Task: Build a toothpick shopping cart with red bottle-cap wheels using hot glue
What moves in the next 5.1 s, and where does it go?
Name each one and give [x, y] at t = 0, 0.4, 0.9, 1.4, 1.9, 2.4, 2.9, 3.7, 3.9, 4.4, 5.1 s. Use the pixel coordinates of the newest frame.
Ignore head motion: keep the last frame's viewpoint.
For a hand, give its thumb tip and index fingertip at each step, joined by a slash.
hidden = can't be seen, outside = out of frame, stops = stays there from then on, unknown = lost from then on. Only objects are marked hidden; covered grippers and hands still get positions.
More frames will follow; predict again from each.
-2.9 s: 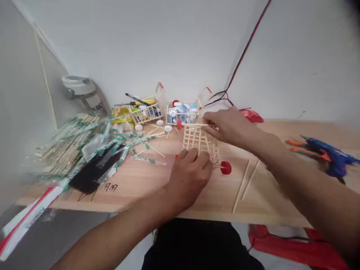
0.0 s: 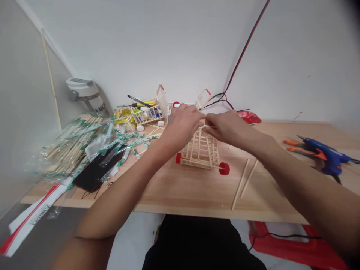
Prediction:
right hand: [206, 127]/[209, 128] [207, 127]/[209, 129] [207, 127]/[209, 129] [207, 126]/[204, 121] [216, 152]/[209, 152] [216, 152]/[209, 152] [222, 167]/[221, 146] [205, 169]/[206, 148] [199, 169]/[198, 146] [197, 171]/[195, 148] [213, 165]/[208, 146]

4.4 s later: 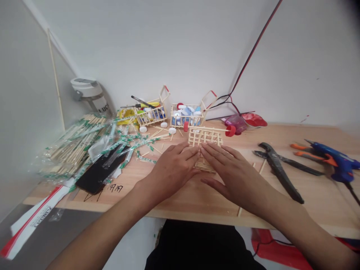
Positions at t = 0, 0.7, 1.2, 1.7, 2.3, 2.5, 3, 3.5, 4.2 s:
left hand: [201, 171]/[203, 155] [200, 169]/[202, 156] [189, 144]/[190, 142] [193, 148]/[190, 139] [187, 149]/[185, 146] [188, 152]/[193, 149] [206, 163]/[205, 151] [205, 158]/[208, 152] [186, 148]/[190, 147]
right hand: [203, 175]/[200, 151] [221, 170]/[215, 150] [226, 151]/[219, 149] [221, 145]/[214, 143] [243, 141]/[234, 136] [238, 155]/[228, 144] [218, 159]/[211, 148] [241, 152]/[229, 140] [333, 182]/[333, 175]

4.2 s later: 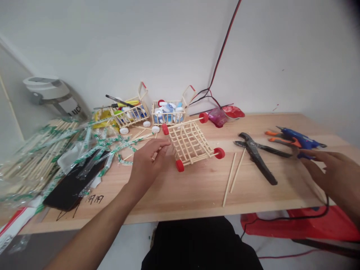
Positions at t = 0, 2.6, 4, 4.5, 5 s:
blue hot glue gun: [301, 142] hidden [235, 167] [232, 167] [230, 167]
left hand: [167, 147]/[172, 146] [169, 155]/[168, 138] stops

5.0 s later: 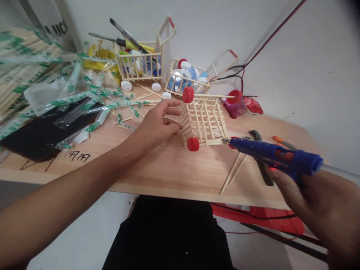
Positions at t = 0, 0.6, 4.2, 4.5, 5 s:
wooden stick cart with red wheels: [204, 121] [204, 121] [214, 118] stops
blue hot glue gun: [278, 157] [286, 147] [277, 142] stops
left hand: [179, 128]/[183, 106] [178, 127]/[182, 106] [204, 146]/[215, 144] [206, 146]/[217, 144] [208, 147]/[216, 145]
right hand: [272, 172]/[289, 185] [283, 158]/[280, 174] [280, 152]/[276, 171] [280, 150]/[272, 168] [280, 150]/[278, 170]

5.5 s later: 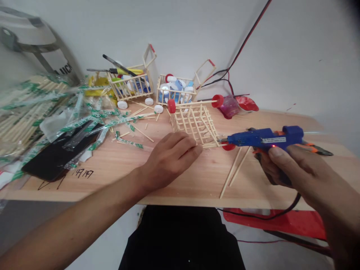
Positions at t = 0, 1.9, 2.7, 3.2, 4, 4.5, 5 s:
blue hot glue gun: [268, 140] hidden [241, 139] [239, 137] [240, 135] [241, 134] [242, 132]
left hand: [195, 153]/[203, 151] [192, 157]/[196, 158] [190, 157]/[197, 157] stops

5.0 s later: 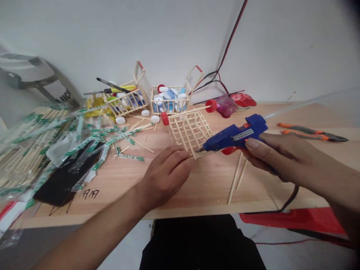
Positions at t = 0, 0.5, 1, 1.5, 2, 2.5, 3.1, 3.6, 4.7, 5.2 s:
wooden stick cart with red wheels: [189, 133] [191, 132] [190, 132] [190, 132] [194, 130] [202, 151] [202, 151] [202, 151] [191, 134] [191, 135]
blue hot glue gun: [239, 135] [236, 135] [233, 134] [232, 133] [239, 132] [268, 139] [294, 157] [262, 135] hidden hidden
left hand: [188, 167]/[197, 166] [188, 166]/[196, 167] [189, 165]/[197, 165] [187, 166]/[195, 166] [190, 158]/[198, 155] outside outside/[351, 138] [254, 135]/[254, 122] [180, 167]/[190, 159] [179, 167]/[186, 159]
right hand: [245, 146]/[264, 162] [245, 141]/[253, 161] [240, 141]/[250, 159] [238, 142]/[253, 157] [246, 141]/[258, 157] [282, 142]/[305, 169] [292, 160]/[301, 179] [271, 149]/[271, 167] unknown

